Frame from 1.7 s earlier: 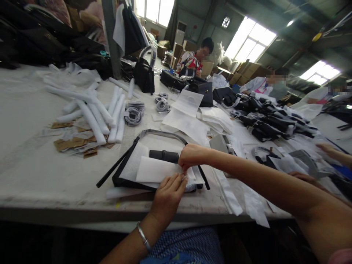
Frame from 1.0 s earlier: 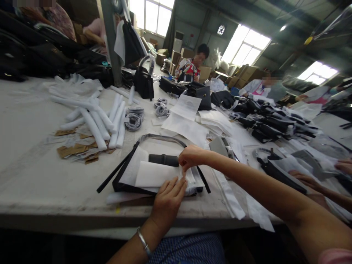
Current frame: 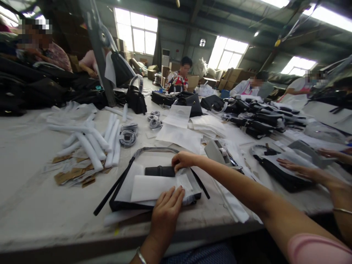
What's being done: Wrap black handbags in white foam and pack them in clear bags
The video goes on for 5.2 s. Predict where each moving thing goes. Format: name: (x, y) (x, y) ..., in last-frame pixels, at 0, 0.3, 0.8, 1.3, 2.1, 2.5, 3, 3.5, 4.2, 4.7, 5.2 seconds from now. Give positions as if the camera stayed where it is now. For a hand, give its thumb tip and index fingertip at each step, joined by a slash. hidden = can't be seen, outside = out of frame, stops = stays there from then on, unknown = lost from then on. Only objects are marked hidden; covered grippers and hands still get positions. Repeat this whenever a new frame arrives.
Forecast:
black handbag with white foam padding: (157, 184) (157, 184) (157, 184) (157, 184) (169, 176) (169, 177) (166, 172) (168, 173) (168, 172) (163, 168) (157, 161)
thin white foam strip: hidden hidden hidden hidden hidden hidden (236, 193) (225, 186) (219, 190) (187, 212) (154, 209)
left hand: (177, 200)/(185, 191) (178, 201)/(186, 192) (179, 203)/(185, 192) (178, 203)/(186, 193) (151, 197)/(163, 185) (152, 197)/(161, 185) (152, 198)/(153, 182) (151, 197)/(158, 184) (150, 197)/(154, 182) (145, 193)/(144, 179) (140, 188)/(136, 174)
right hand: (175, 172)/(173, 168) (174, 162)/(172, 162) (178, 186)/(174, 172) (179, 168)/(176, 168) (194, 203)/(190, 191) (182, 200)/(182, 187) (169, 196)/(169, 182) (224, 190)/(220, 182) (218, 190)/(215, 191) (182, 195)/(187, 178) (144, 188)/(144, 181)

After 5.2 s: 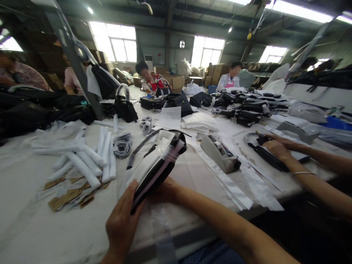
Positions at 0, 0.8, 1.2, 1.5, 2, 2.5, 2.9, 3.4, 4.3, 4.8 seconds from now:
black handbag with white foam padding: (154, 165) (173, 187) stops
thin white foam strip: (160, 213) (169, 253) (153, 180) (148, 181) (150, 195) (152, 207) (153, 206) (152, 203) (161, 232) (169, 245)
left hand: (142, 195)/(135, 182) (161, 222)/(171, 208) (162, 222)/(171, 208) (163, 222)/(171, 207) (162, 219)/(171, 205) (163, 221)/(165, 209) (159, 222)/(160, 208) (157, 220)/(161, 205) stops
right hand: (147, 194)/(146, 188) (154, 168)/(160, 172) (144, 168)/(146, 168) (143, 164)/(147, 166) (156, 192)/(149, 194) (164, 213)/(153, 219) (168, 216)/(157, 222) (172, 233)/(161, 240) outside (183, 252)/(169, 262)

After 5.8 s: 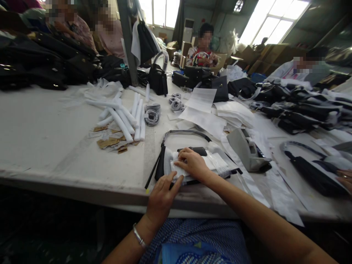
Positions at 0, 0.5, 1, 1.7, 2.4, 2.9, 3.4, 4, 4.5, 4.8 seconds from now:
right hand: (175, 162)/(179, 163) (206, 149)/(204, 146) (253, 143)/(252, 147) (278, 169)/(277, 174) (277, 179)/(272, 177) (187, 173)/(190, 172) (179, 167)/(179, 166) (174, 161)/(175, 156) (177, 147)/(175, 143) (172, 168)/(172, 153)

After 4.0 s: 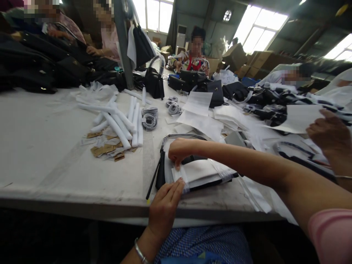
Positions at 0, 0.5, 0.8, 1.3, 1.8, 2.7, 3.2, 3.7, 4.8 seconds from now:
black handbag with white foam padding: (194, 169) (194, 169) (194, 169) (194, 169) (194, 169) (198, 170) (203, 162) (201, 171) (201, 171)
coiled strap in clear wrap: (149, 120) (149, 120) (149, 120) (149, 120) (149, 120) (151, 118) (186, 130) (203, 136) (204, 130)
left hand: (176, 193)/(184, 181) (177, 192)/(185, 182) (178, 193)/(185, 183) (179, 196)/(188, 185) (164, 162)/(160, 157) (160, 127)/(157, 123) (195, 123)/(189, 130) (217, 121)/(209, 126) (241, 128)/(212, 132)
right hand: (176, 167)/(176, 161) (177, 153)/(175, 148) (174, 175)/(173, 159) (177, 150)/(176, 151) (221, 160)/(221, 153) (237, 144)/(235, 136) (237, 150)/(234, 141) (205, 150)/(205, 144) (255, 141)/(224, 138)

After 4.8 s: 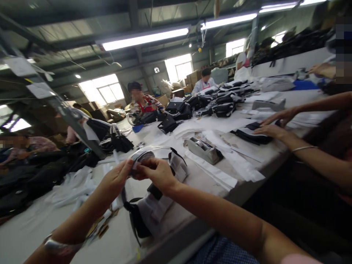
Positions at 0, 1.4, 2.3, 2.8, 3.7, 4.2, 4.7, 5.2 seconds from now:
brown cardboard strip: hidden (227, 148) (181, 160) (187, 168) (152, 174) (131, 161) (138, 165) (136, 164)
right hand: (135, 167)/(137, 168) (231, 149)/(231, 151) (189, 163)/(194, 165) (192, 169)/(191, 171) (143, 165)/(143, 167) (138, 163)/(142, 166) (147, 169)/(145, 165) (143, 168)/(142, 169)

